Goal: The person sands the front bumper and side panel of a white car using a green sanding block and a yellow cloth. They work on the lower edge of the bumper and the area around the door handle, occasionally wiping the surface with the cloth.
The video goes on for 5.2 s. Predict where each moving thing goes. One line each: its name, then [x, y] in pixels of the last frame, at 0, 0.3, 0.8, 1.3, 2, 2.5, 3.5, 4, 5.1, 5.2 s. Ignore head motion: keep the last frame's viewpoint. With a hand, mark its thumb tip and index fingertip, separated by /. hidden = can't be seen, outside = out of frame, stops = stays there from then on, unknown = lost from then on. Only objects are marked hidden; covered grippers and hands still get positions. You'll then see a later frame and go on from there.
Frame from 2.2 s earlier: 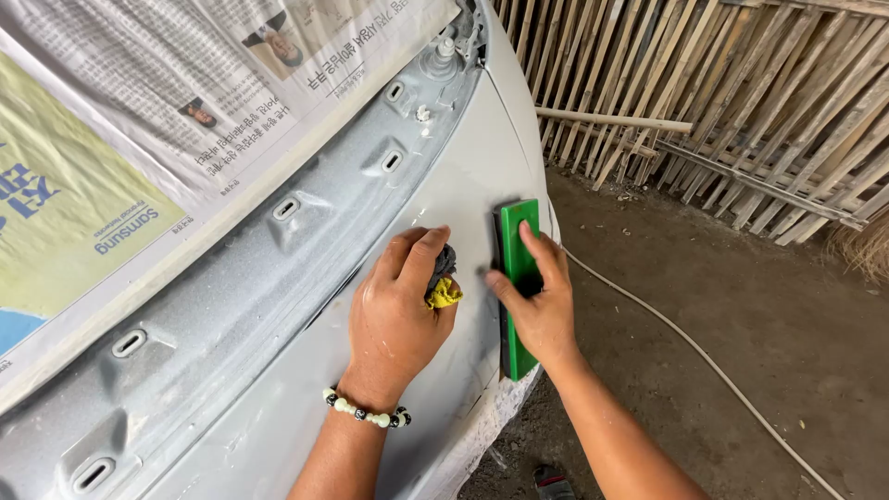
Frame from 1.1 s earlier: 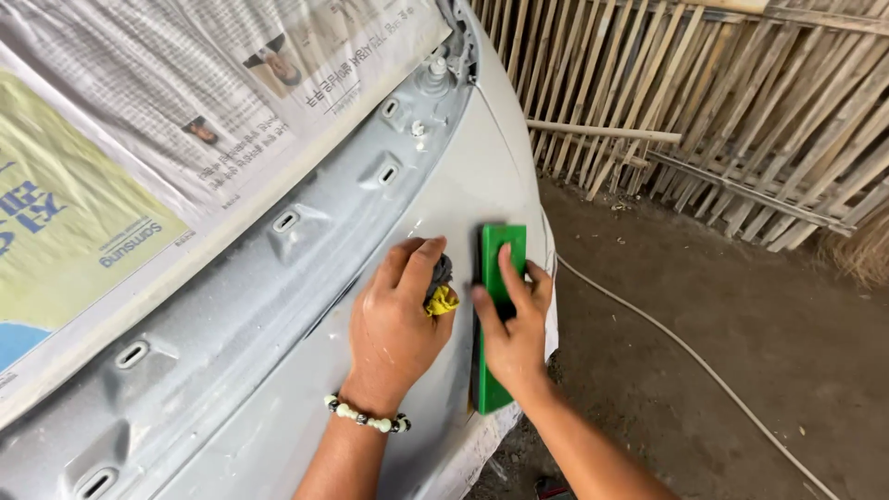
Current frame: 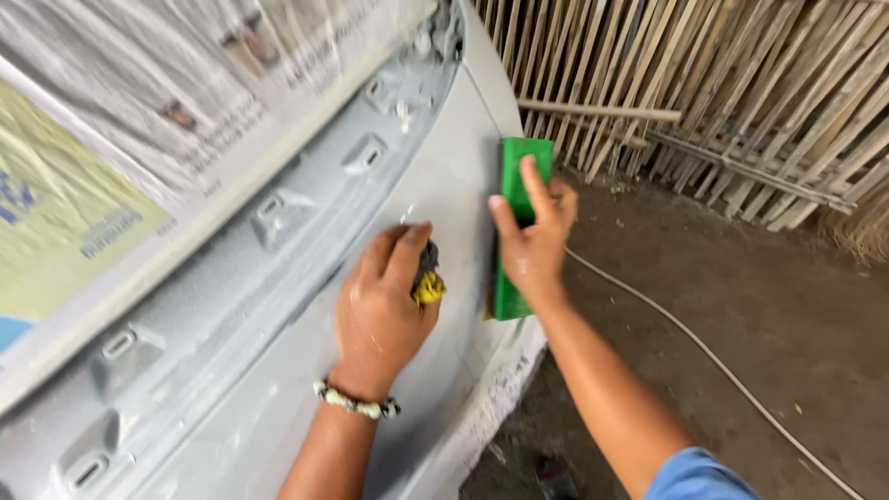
green sanding block: [520, 228] [549, 256] [535, 289] [515, 246] [513, 231] [514, 232] [508, 256] [506, 246] [603, 347] [583, 342]
yellow and grey cloth: [428, 276] [456, 251] [486, 306] [460, 299] [462, 296] [460, 284] [467, 289] [465, 287] [542, 290] [492, 268]
left hand: [427, 279]/[425, 228] [448, 235]/[443, 202] [479, 281]/[485, 264] [450, 290]/[466, 256] [452, 286]/[465, 248] [450, 284]/[466, 246] [452, 279]/[471, 239] [454, 282]/[470, 241] [530, 269]/[539, 249] [482, 254]/[489, 225]
right hand: [492, 212]/[526, 169] [540, 222]/[569, 183] [523, 268]/[543, 210] [481, 252]/[505, 205] [487, 220]/[509, 181] [489, 213]/[512, 180] [485, 236]/[510, 185] [480, 230]/[504, 179] [597, 290]/[614, 259] [566, 297]/[584, 259]

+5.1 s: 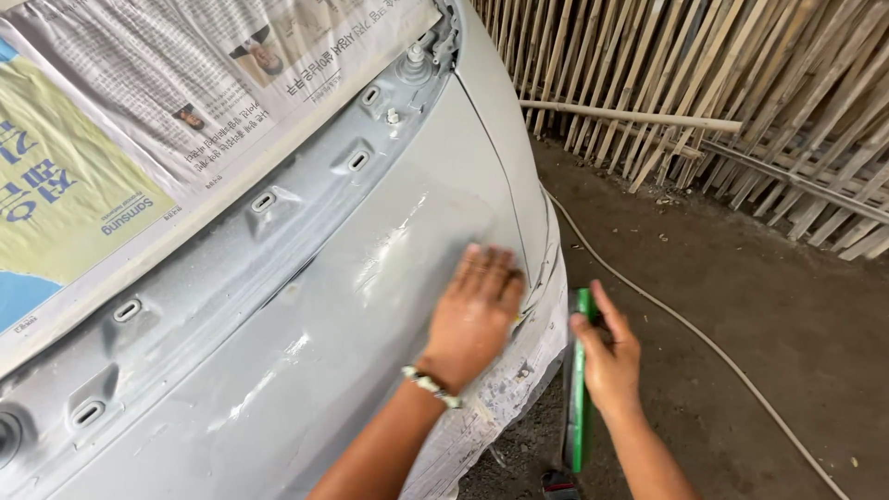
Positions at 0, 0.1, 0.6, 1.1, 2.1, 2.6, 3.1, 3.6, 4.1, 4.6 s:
green sanding block: [578, 378] [558, 372] [474, 298] [467, 299] [465, 284] [495, 270] [625, 363] [583, 402] [592, 408] [587, 418]
yellow and grey cloth: [515, 317] [461, 292] [399, 269] [395, 268] [396, 260] [399, 255] [436, 291] [468, 322] [495, 349] [502, 337]
left hand: [505, 293]/[516, 273] [452, 276]/[460, 248] [397, 265]/[402, 221] [388, 255]/[395, 211] [398, 252]/[398, 205] [398, 245]/[400, 199] [561, 304]/[561, 286] [503, 306]/[492, 312] [475, 326]/[468, 315] [531, 377]/[515, 363]
right hand: [576, 317]/[598, 285] [543, 323]/[565, 284] [447, 318]/[460, 265] [436, 310]/[451, 257] [437, 298]/[454, 245] [466, 263]/[491, 213] [646, 310]/[649, 290] [575, 342]/[575, 323] [581, 349]/[580, 331] [576, 349]/[571, 333]

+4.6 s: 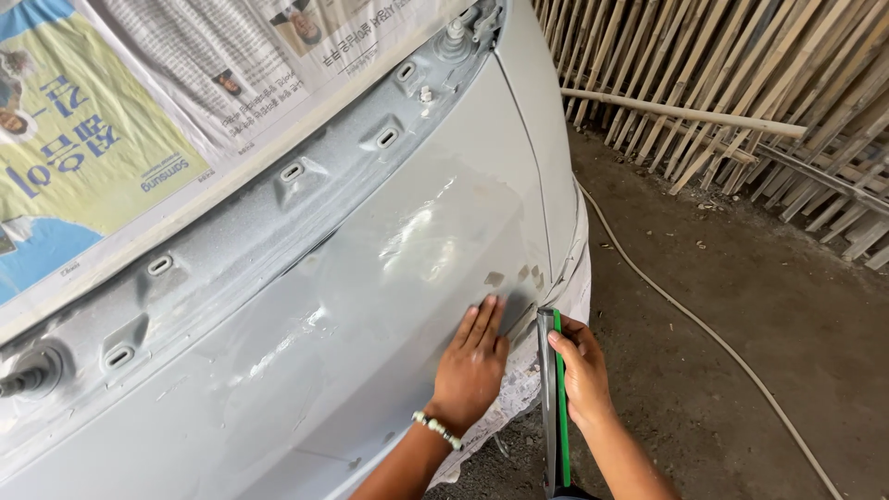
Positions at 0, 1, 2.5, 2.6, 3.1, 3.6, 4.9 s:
green sanding block: [554, 400] [552, 389] outside outside outside outside outside
yellow and grey cloth: [477, 306] [492, 280] outside outside outside outside outside
left hand: [503, 351]/[491, 337] [497, 263]/[476, 238] outside outside outside outside outside
right hand: [553, 334]/[552, 319] [561, 339]/[543, 342] outside outside outside outside outside

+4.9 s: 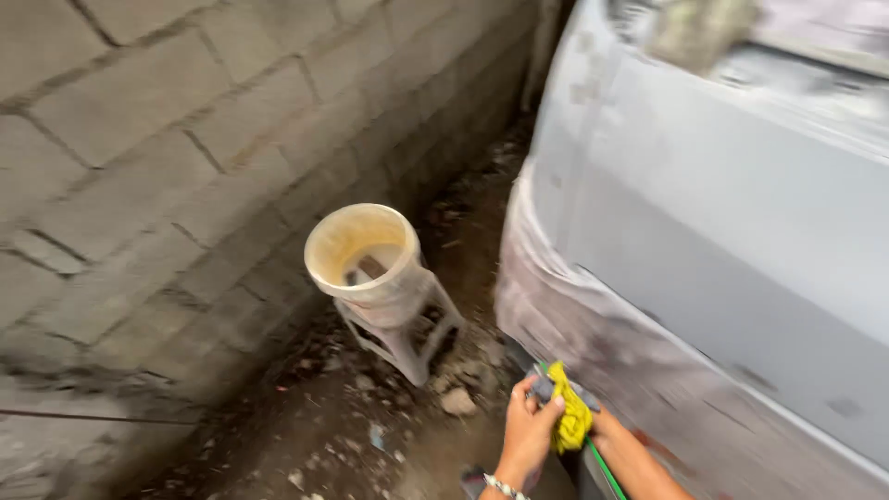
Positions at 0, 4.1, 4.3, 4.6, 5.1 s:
green sanding block: [583, 447] hidden hidden outside outside
yellow and grey cloth: [567, 410] hidden outside outside outside

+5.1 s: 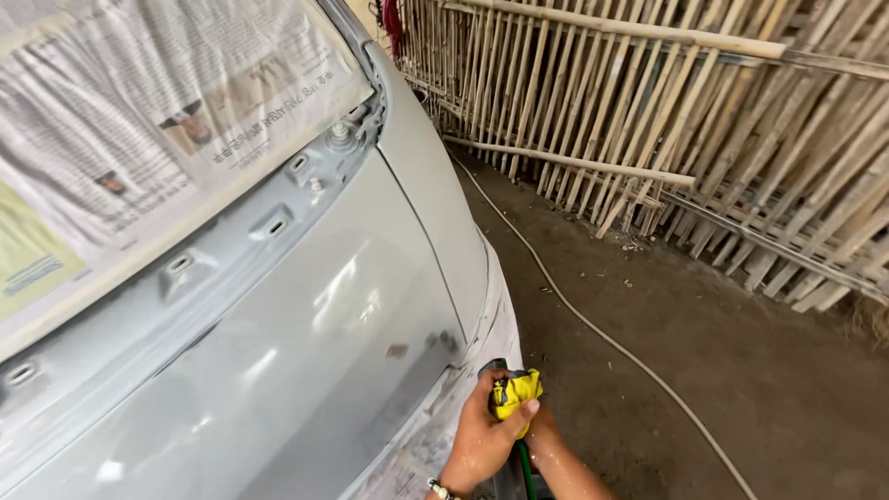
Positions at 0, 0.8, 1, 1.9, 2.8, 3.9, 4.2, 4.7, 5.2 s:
green sanding block: [518, 447] [615, 314] [640, 273] [607, 210] [617, 184] [504, 102] [483, 92] [473, 95] [468, 96]
yellow and grey cloth: [515, 396] [634, 201] [662, 161] [602, 156] [593, 137] [526, 120] [516, 117] [512, 123] [510, 126]
left hand: [535, 406]/[519, 383] [655, 197]/[628, 196] [683, 157]/[651, 160] [613, 147]/[588, 155] [604, 129]/[585, 136] [536, 113]/[512, 122] [523, 111]/[503, 116] [522, 117]/[498, 120] [519, 121]/[495, 124]
right hand: [519, 395]/[506, 392] [597, 267]/[584, 273] [616, 229]/[600, 238] [580, 192]/[562, 191] [582, 191]/[557, 189] [480, 93]/[457, 81] [464, 97]/[446, 73] [459, 107]/[442, 77] [461, 111]/[442, 80]

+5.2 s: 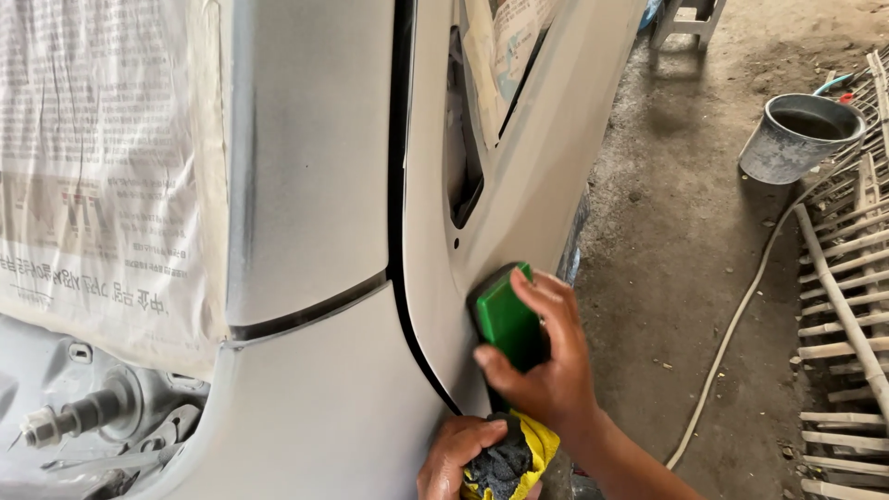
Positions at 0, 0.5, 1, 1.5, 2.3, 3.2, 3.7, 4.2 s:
green sanding block: [515, 347] [512, 337] [536, 296] [600, 315] [547, 390] [556, 340] [547, 321] [554, 299]
yellow and grey cloth: [508, 457] [507, 451] [533, 426] [578, 416] [523, 482] [536, 432] [577, 418] [595, 422]
left hand: [539, 466]/[496, 426] [537, 451]/[495, 416] [558, 437]/[524, 388] [599, 419]/[565, 387] [538, 480]/[498, 447] [557, 439]/[514, 401] [596, 437]/[557, 381] [581, 428]/[566, 394]
right hand: [481, 347]/[517, 277] [482, 327]/[520, 257] [499, 307]/[536, 233] [573, 351]/[595, 292] [530, 423]/[542, 355] [515, 340]/[545, 279] [509, 324]/[533, 266] [516, 323]/[541, 262]

